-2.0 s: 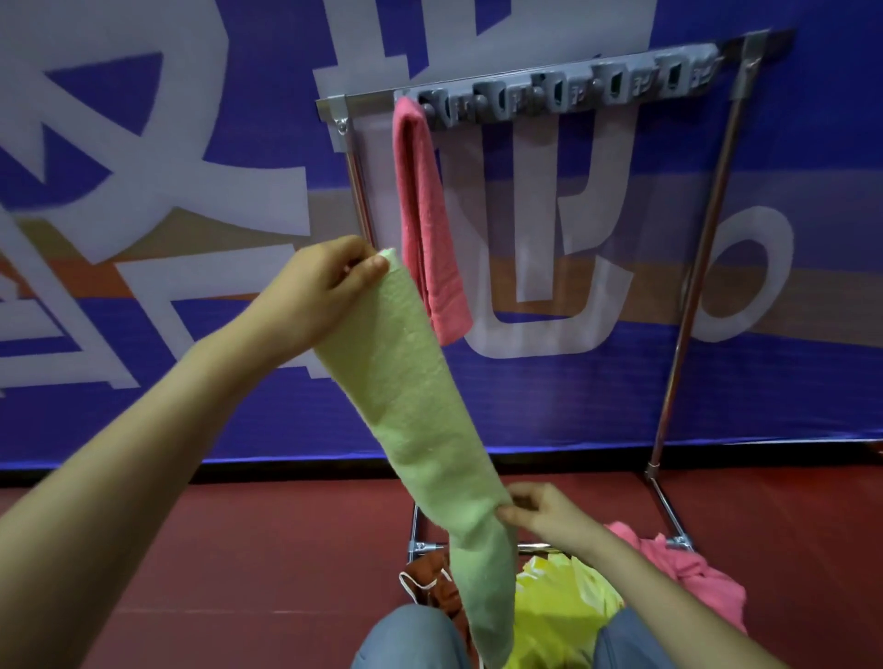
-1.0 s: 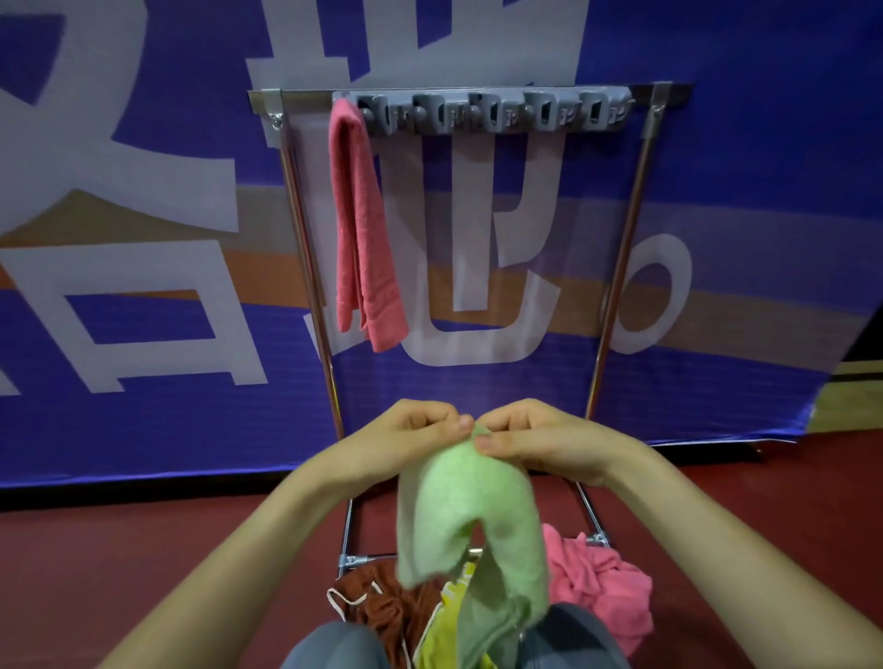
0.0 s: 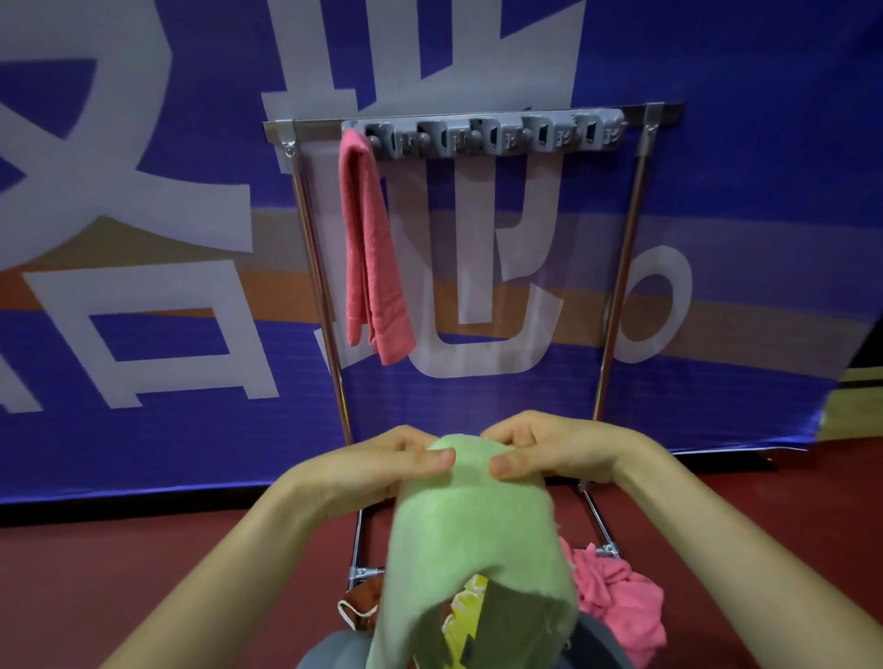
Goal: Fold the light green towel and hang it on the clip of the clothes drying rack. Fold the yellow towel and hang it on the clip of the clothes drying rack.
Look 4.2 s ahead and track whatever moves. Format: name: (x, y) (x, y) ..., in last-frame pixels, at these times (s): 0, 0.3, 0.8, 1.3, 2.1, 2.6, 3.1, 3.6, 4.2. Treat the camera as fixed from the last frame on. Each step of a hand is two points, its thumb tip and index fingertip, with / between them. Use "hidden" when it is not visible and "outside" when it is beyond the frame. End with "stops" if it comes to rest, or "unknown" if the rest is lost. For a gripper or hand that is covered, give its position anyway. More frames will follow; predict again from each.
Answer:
light green towel: (472, 535) (487, 521) (499, 345) (464, 201) (409, 189) (413, 208) (407, 215) hidden hidden
left hand: (465, 459)/(485, 494) (479, 418)/(512, 450) (469, 307)/(508, 332) (475, 241)/(493, 260) (373, 94)/(406, 132) (398, 118)/(406, 155) (423, 290)/(418, 284) (421, 508)/(423, 525) (427, 559)/(436, 582)
right hand: (487, 470)/(455, 482) (480, 436)/(449, 436) (504, 338)/(470, 361) (477, 259)/(461, 271) (409, 120)/(399, 134) (414, 133)/(406, 161) (443, 300)/(437, 292) (487, 539)/(487, 547) (515, 603)/(514, 605)

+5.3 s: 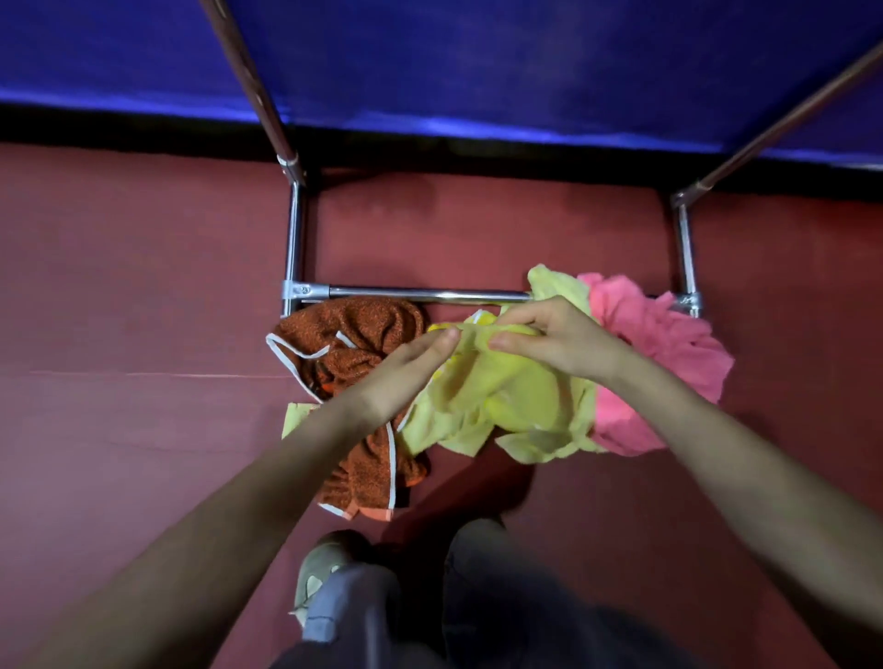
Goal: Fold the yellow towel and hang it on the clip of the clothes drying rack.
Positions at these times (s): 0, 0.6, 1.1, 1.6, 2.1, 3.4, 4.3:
yellow towel with white trim: (497, 379) (619, 566) hidden hidden hidden hidden hidden

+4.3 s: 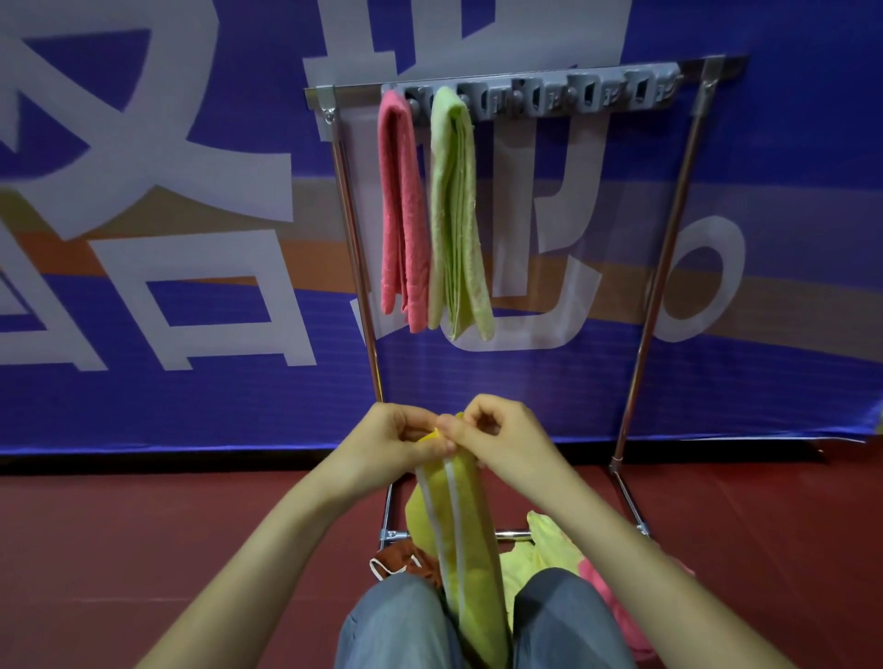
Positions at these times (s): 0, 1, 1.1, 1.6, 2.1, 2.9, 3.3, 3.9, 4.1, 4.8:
yellow towel with white trim: (459, 541) (464, 474) (462, 460) (482, 452) (484, 490) (469, 509) (466, 499) (481, 497) (498, 498) (490, 485)
left hand: (457, 442)/(470, 438) (360, 397)/(375, 393) (328, 372)/(333, 371) (384, 344)/(390, 351) (453, 360)/(473, 367) (455, 386)/(481, 390) (440, 379)/(465, 387) (425, 372)/(436, 383) (420, 384)/(426, 382) (432, 360)/(435, 369)
right hand: (434, 417)/(462, 437) (558, 353)/(552, 361) (599, 325)/(594, 333) (593, 318)/(582, 328) (460, 368)/(457, 372) (458, 409)/(455, 384) (475, 437)/(488, 441) (542, 375)/(545, 380) (554, 371)/(549, 357) (545, 355)/(550, 359)

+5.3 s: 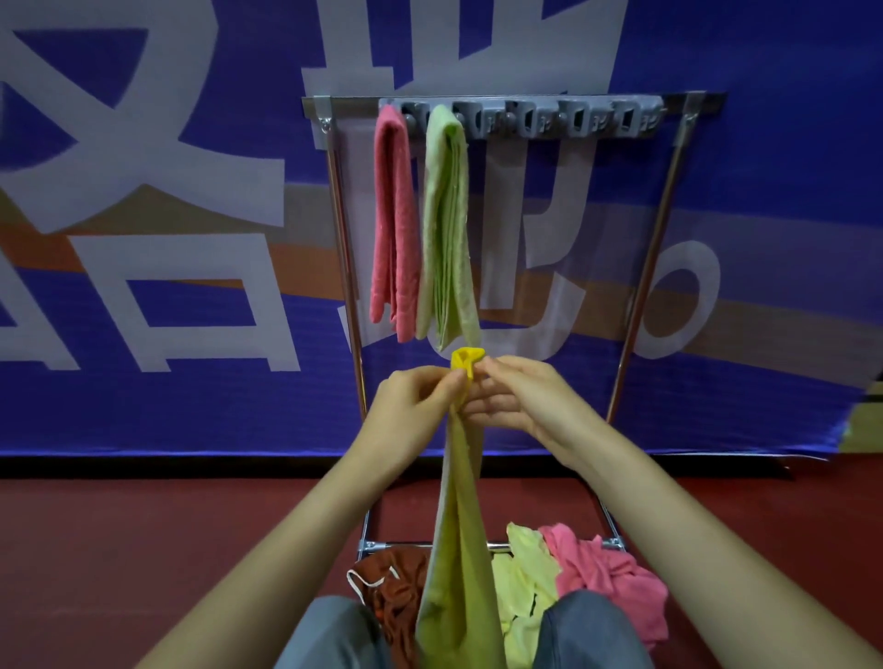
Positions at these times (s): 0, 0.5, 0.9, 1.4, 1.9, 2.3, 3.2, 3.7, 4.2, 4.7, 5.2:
yellow towel with white trim: (459, 531) (460, 471) (456, 471) (469, 488) (409, 431) (406, 476) (471, 458) (532, 453) (533, 229) (509, 153) (509, 184)
left hand: (465, 374)/(474, 383) (448, 337)/(460, 335) (412, 324)/(421, 334) (464, 314)/(454, 328) (391, 203)/(386, 221) (306, 305)/(290, 313) (502, 315)/(473, 364) (502, 331)/(525, 359) (541, 204)/(548, 234) (479, 85)/(494, 96) (500, 123)/(484, 142)
right hand: (474, 360)/(460, 372) (475, 371)/(470, 355) (467, 349)/(458, 351) (462, 362)/(454, 357) (437, 527)/(427, 509) (458, 527)/(452, 524) (527, 408)/(479, 429) (507, 328)/(469, 349) (537, 228)/(521, 238) (509, 97)/(495, 117) (512, 130)/(506, 136)

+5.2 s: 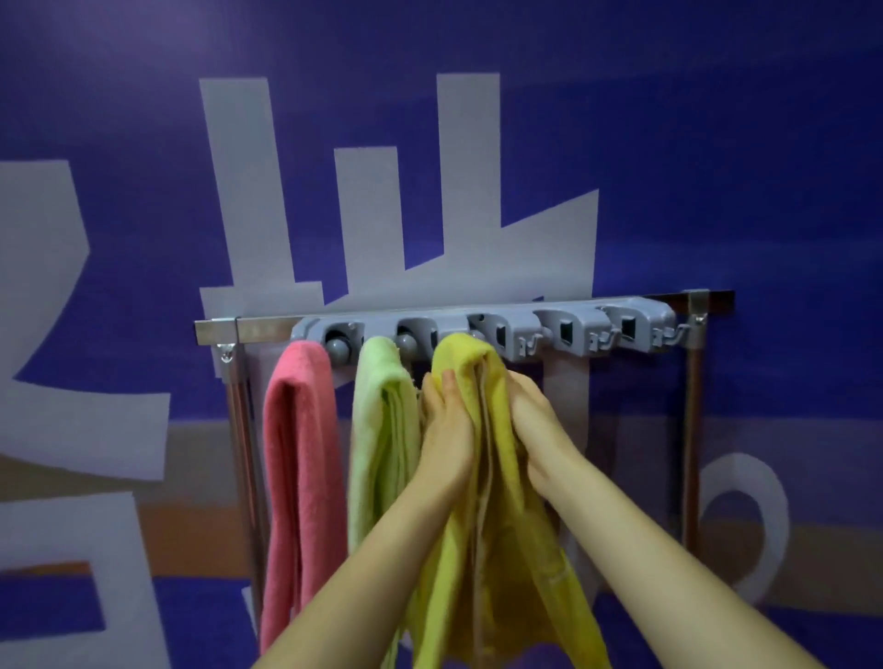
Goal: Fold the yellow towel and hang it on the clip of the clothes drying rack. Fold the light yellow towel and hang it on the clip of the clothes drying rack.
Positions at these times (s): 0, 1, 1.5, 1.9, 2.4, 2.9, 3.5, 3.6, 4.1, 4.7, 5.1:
yellow towel with white trim: (494, 510) hidden hidden hidden (490, 552) stops
left hand: (466, 360)/(447, 371) outside outside outside outside outside outside outside outside outside unknown
right hand: (484, 372)/(476, 371) outside outside outside outside outside outside outside outside unknown

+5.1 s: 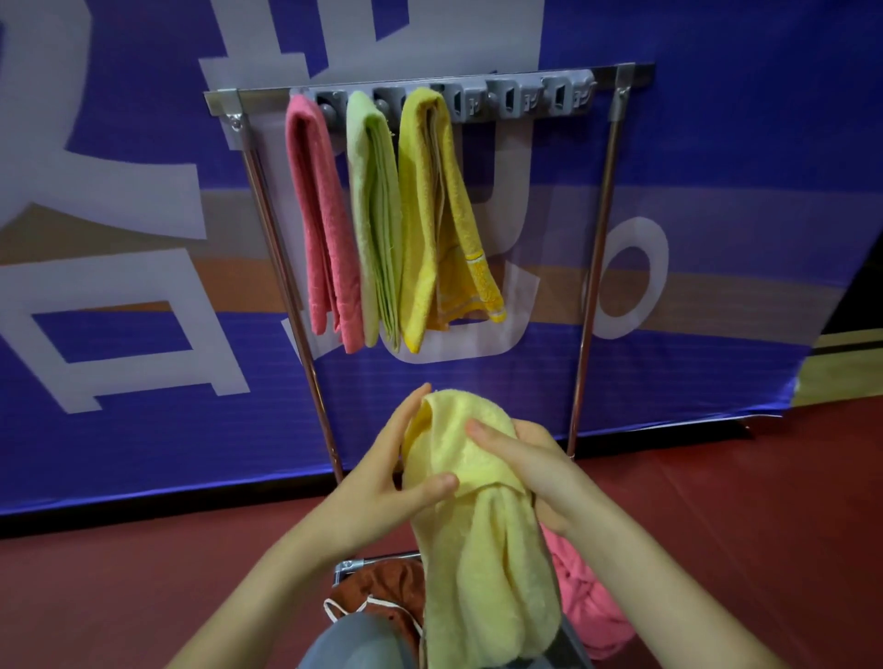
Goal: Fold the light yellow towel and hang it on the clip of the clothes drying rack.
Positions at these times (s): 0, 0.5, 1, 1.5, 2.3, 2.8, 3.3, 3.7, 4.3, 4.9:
light yellow towel: (480, 531) (484, 539) (474, 550) (445, 549) (390, 502) (418, 559) (431, 570) (417, 572) (416, 579) (409, 546)
left hand: (465, 487)/(441, 381) (467, 501)/(464, 462) (434, 422)/(436, 449) (423, 401)/(432, 435) (248, 337)/(268, 364) (400, 450)/(414, 465) (439, 486)/(414, 468) (404, 476)/(412, 484) (390, 461)/(401, 484) (337, 446)/(336, 478)
right hand: (460, 424)/(443, 430) (458, 419)/(440, 437) (442, 433)/(449, 455) (420, 446)/(416, 437) (505, 480)/(520, 494) (422, 431)/(421, 454) (429, 429)/(413, 460) (417, 440)/(405, 469) (401, 495)/(410, 489) (466, 467)/(487, 485)

